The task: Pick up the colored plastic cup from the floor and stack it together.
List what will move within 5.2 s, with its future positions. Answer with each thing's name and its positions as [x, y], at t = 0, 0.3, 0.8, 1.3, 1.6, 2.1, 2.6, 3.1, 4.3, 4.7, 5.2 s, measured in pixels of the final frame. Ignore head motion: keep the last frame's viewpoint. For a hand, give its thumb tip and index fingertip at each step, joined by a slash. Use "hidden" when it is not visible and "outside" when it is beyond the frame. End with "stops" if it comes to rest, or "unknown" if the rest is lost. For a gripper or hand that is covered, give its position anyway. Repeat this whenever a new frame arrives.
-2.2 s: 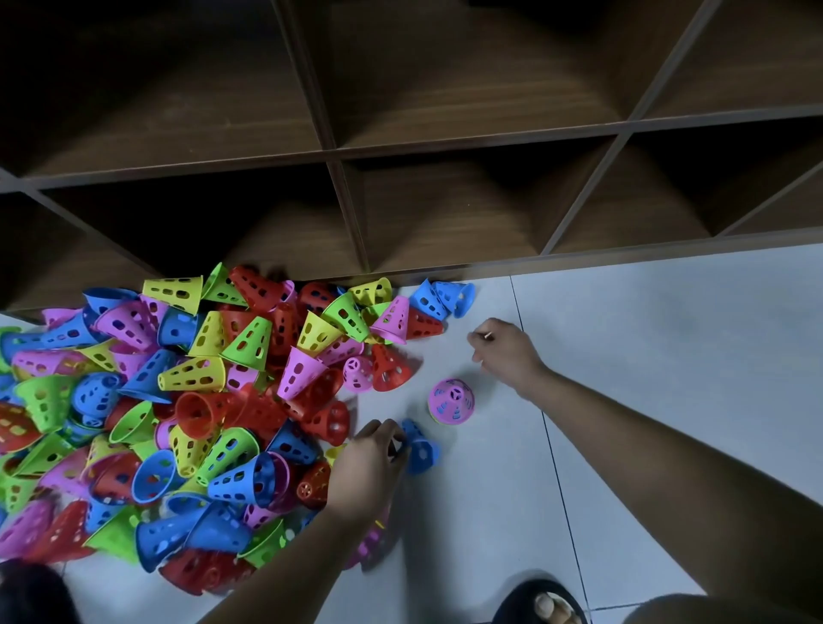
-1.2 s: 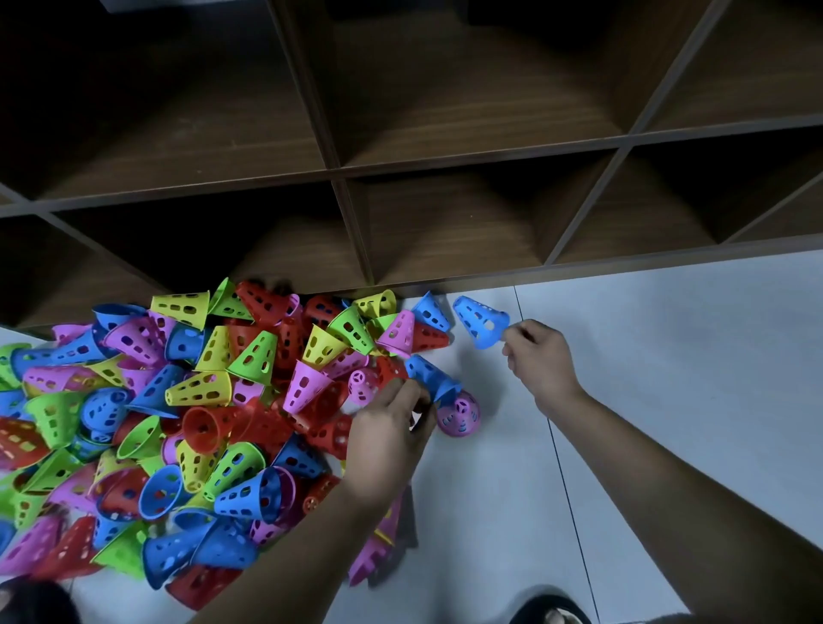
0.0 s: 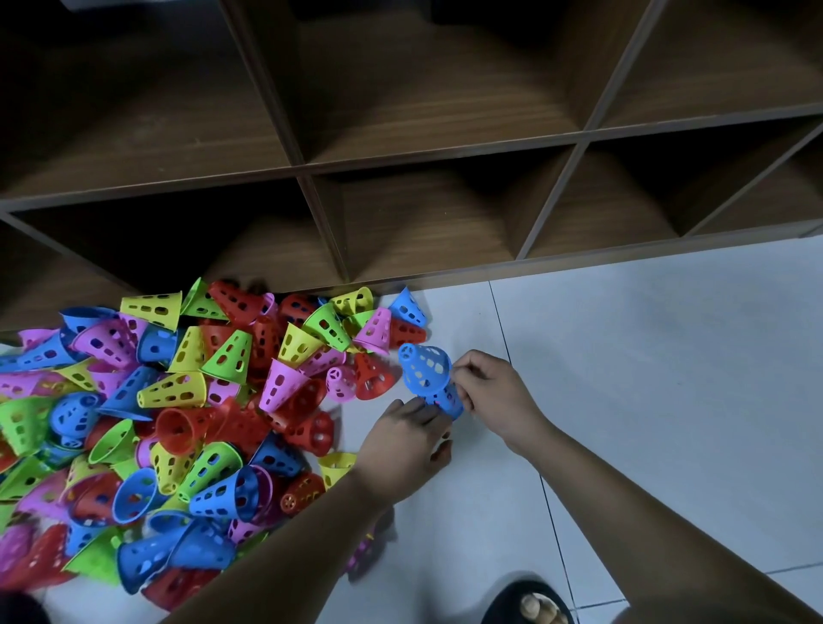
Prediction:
blue plastic cup: [424, 367] [439, 403] [439, 403] [439, 403] [439, 403] [439, 403] [439, 403] hidden hidden hidden hidden
pink plastic cup: [375, 331] [375, 331] [375, 331] [376, 329] [378, 339] [399, 343] [428, 390] hidden hidden hidden hidden
blue plastic cup: [408, 308] [408, 308] [408, 308] [404, 311] [434, 330] [460, 307] [448, 371] [439, 404] stops
red plastic cup: [373, 376] [373, 376] [373, 376] [373, 376] [373, 376] [373, 376] [373, 376] [373, 376] [380, 403] [368, 403] [410, 358]
red plastic cup: [406, 333] [406, 333] [406, 333] [406, 333] [406, 333] [406, 333] [406, 333] [406, 333] [407, 358] [406, 363] [452, 320]
left hand: [443, 443]/[437, 438] [424, 446]/[420, 438] [372, 366]/[368, 357] [364, 336]/[368, 359] [370, 339]/[367, 352] [367, 347]/[377, 364] [396, 384]/[407, 399] [399, 400]/[402, 411] [364, 391]/[366, 390] [351, 402]/[356, 400] [380, 375]/[384, 365]
right hand: [461, 376]/[460, 387] [473, 402]/[472, 411] [444, 342]/[441, 339] [424, 310]/[401, 297] [441, 316]/[440, 317] [488, 309]/[490, 325] [483, 370]/[479, 382] [473, 391]/[473, 397] [437, 362]/[428, 345] [414, 354]/[407, 351] [472, 334]/[479, 341]

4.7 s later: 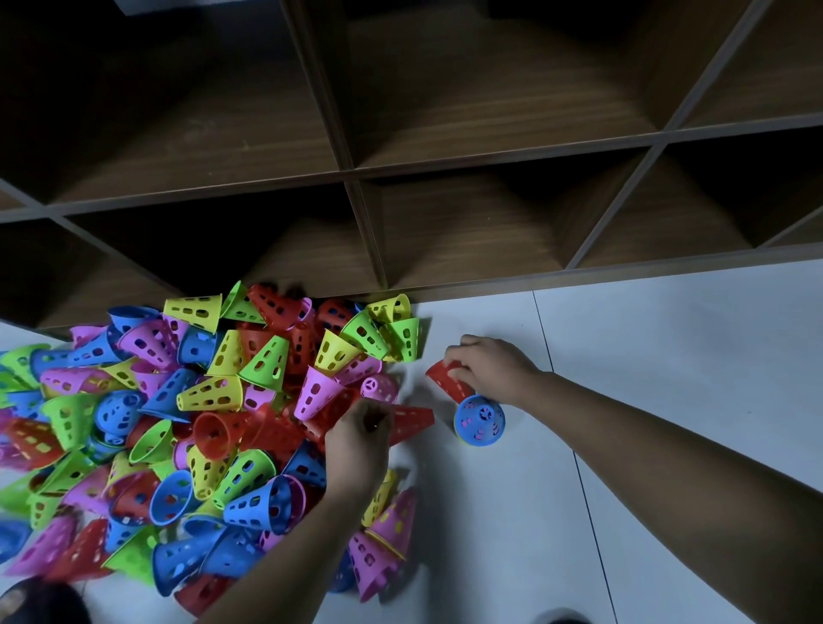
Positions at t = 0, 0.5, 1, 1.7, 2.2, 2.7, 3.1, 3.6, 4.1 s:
red plastic cup: [409, 422] [460, 379] [484, 395] hidden hidden hidden hidden hidden hidden
red plastic cup: [449, 380] [504, 337] [538, 369] [479, 430] [479, 430] [479, 430] [479, 430] [479, 430] hidden
pink cup with yellow cup nested inside: [395, 522] [395, 522] [395, 522] [395, 522] [398, 524] [413, 468] [415, 451] [448, 411] [483, 414]
yellow plastic cup: [382, 497] [382, 497] [382, 497] [372, 507] [366, 513] [357, 492] [356, 495] [361, 424] [460, 393]
left hand: [387, 415]/[392, 413] [420, 390]/[426, 380] [442, 400]/[448, 395] [389, 462]/[392, 457] [361, 489]/[367, 470] [352, 481]/[352, 480] [348, 482]/[345, 481] [338, 427]/[346, 436] [429, 406]/[432, 414]
right hand: [454, 367]/[446, 363] [519, 350]/[527, 358] [562, 381]/[558, 392] [489, 479]/[493, 491] [375, 572]/[397, 510] [394, 504]/[425, 479] [383, 472]/[422, 460] [427, 458]/[451, 415] [487, 437]/[500, 410]

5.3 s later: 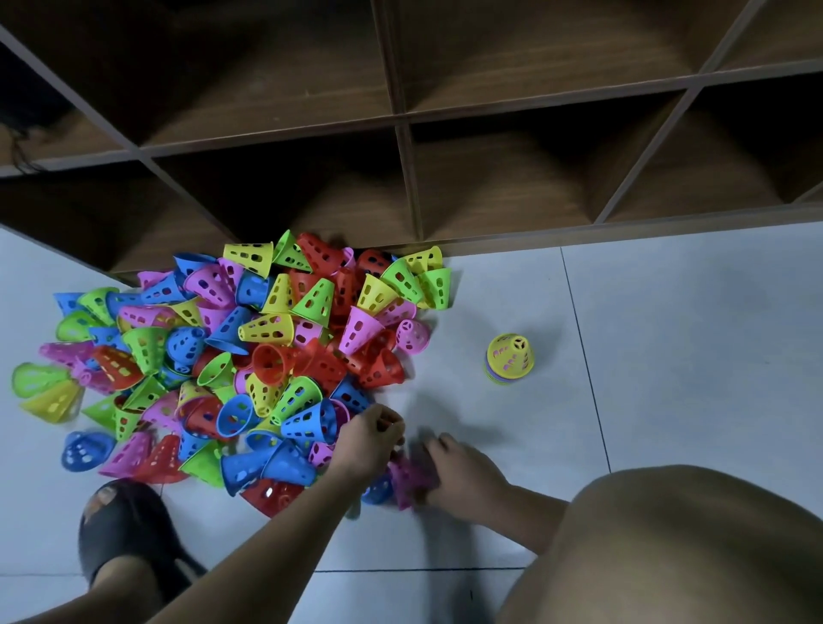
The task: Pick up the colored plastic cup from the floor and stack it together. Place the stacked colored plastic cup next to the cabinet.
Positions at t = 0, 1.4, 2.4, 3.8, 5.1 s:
stack of colored plastic cups: [502, 374] hidden [501, 352] [481, 269] [481, 269]
pink plastic cup: [410, 480] [476, 342] [504, 332] [485, 242] [485, 242]
left hand: [399, 424]/[399, 426] [465, 343]/[458, 341] [499, 337]/[496, 315] [425, 271]/[436, 262] [251, 442]/[271, 398]
right hand: [416, 497]/[427, 445] [498, 365]/[498, 345] [494, 350]/[513, 321] [491, 275]/[524, 278] [382, 451]/[395, 428]

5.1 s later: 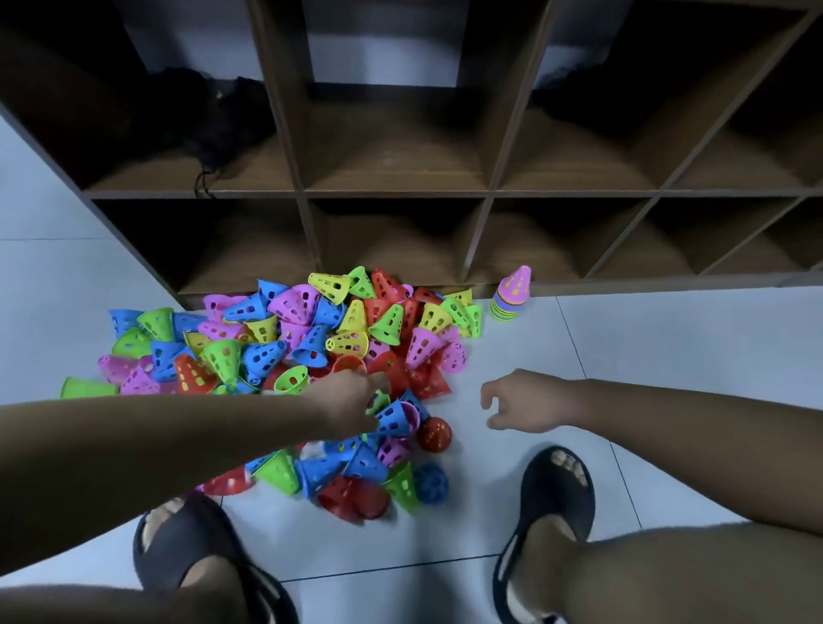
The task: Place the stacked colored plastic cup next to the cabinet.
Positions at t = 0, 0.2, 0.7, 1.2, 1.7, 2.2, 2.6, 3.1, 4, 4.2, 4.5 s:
red plastic cup: [433, 435] [433, 435] [435, 432] [455, 402] hidden hidden hidden [468, 399] hidden hidden hidden
blue plastic cup: [393, 419] [393, 419] [397, 418] [398, 410] [403, 390] [447, 383] [466, 390] [477, 393] hidden hidden hidden
red cup with pink cup nested inside: [411, 417] [411, 417] [409, 411] [419, 409] [436, 412] [436, 412] [442, 433] [444, 438] [476, 358] stops
left hand: [376, 420]/[387, 386] [376, 438]/[387, 394] [397, 433]/[401, 378] [394, 423]/[404, 374] [405, 402]/[393, 375] [428, 415]/[426, 375] [431, 451]/[449, 412] [437, 459]/[458, 426] [469, 386]/[474, 350] [461, 386]/[472, 356] [441, 391]/[454, 370]
right hand: [487, 420]/[487, 408] [465, 427]/[467, 407] [439, 433]/[446, 419] [458, 401]/[468, 393] [435, 375]/[439, 382] [466, 374]/[470, 388] [488, 385]/[487, 396] [499, 385]/[497, 394] [498, 373]/[497, 370] [511, 379]/[509, 378] [465, 409]/[474, 410]

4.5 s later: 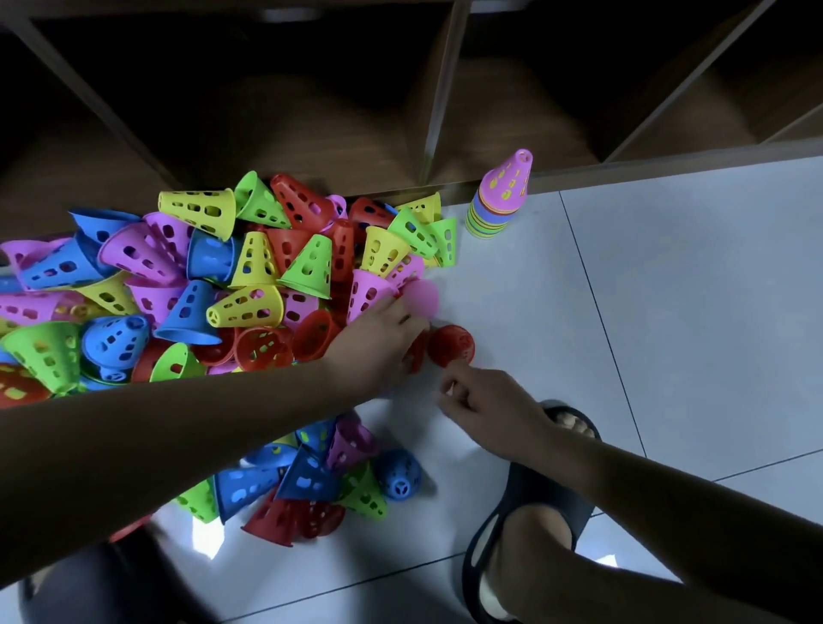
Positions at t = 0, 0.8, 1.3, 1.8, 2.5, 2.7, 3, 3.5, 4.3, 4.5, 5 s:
red plastic cup: [417, 351] [414, 362] [432, 332] [444, 330] [465, 360] [461, 359] hidden hidden hidden hidden hidden
blue plastic cup: [397, 473] [393, 463] [408, 427] [493, 332] [492, 338] [486, 350] [471, 358] [467, 327] stops
pink plastic cup: [350, 443] [350, 443] [350, 443] [350, 443] [350, 443] [350, 443] [350, 443] [368, 437] [420, 373] [428, 364] [466, 324]
green plastic cup: [363, 493] [363, 493] [363, 493] [363, 493] [363, 493] [363, 493] [363, 493] [363, 493] [363, 505] [364, 489] [435, 377]
left hand: [403, 360]/[419, 328] [406, 345]/[400, 339] [406, 310]/[406, 316] [414, 317]/[424, 323] [439, 330]/[449, 336] [444, 342]/[451, 340] [400, 399]/[400, 389] [370, 410]/[377, 400] [394, 350]/[401, 341] [400, 341]/[407, 334] [436, 314]/[422, 309]
right hand: [437, 393]/[450, 393] [412, 479]/[404, 464] [421, 437]/[419, 411] [509, 353]/[529, 332] [506, 357]/[526, 339] [500, 370]/[518, 350] [485, 367]/[491, 349] [428, 384]/[430, 370] [374, 497]/[356, 474] [376, 478]/[375, 467] [476, 359]/[475, 377]

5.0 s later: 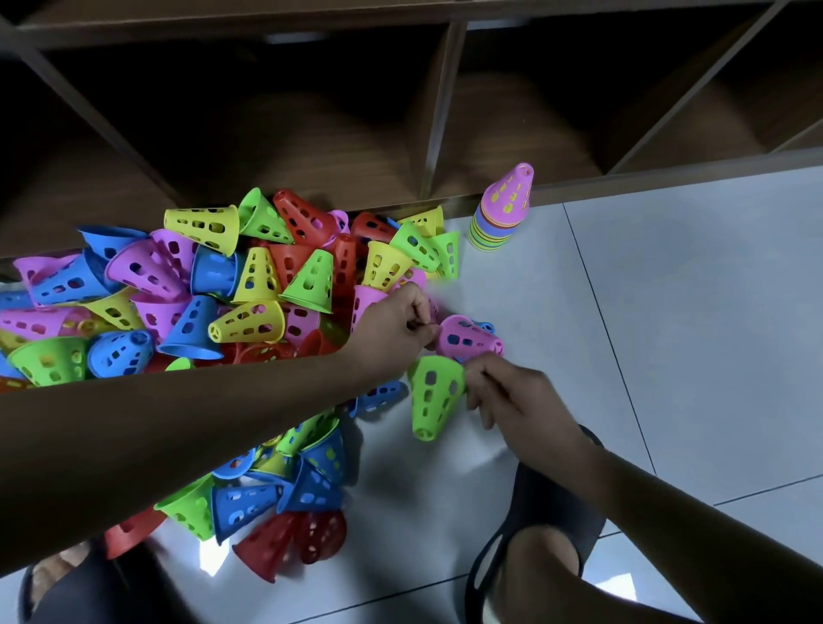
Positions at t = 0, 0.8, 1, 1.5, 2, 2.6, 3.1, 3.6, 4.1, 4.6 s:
green plastic cup: [435, 394] [499, 334] [470, 339] [470, 339] [470, 339] [470, 339] [470, 339] [470, 339] hidden hidden
blue plastic cup: [378, 398] [378, 398] [378, 398] [378, 398] [360, 394] [380, 387] [410, 372] [481, 338] [475, 346] hidden
green plastic cup: hidden hidden hidden [304, 431] [306, 431] [308, 439] [351, 408] [424, 357] [481, 319] [474, 339]
left hand: [436, 329]/[422, 324] [456, 330]/[453, 319] [429, 334]/[431, 328] [347, 370]/[354, 363] [305, 423]/[312, 405] [316, 409]/[323, 400] [338, 368]/[336, 374] [393, 339]/[393, 353] [447, 305]/[449, 319] [442, 330]/[439, 333]
right hand: [476, 375]/[475, 394] [530, 346]/[518, 355] [516, 351]/[508, 354] [428, 404]/[420, 399] [372, 413]/[353, 396] [430, 403]/[399, 396] [443, 364]/[449, 369] [511, 346]/[503, 358] [507, 367]/[504, 372] [482, 384]/[480, 393]

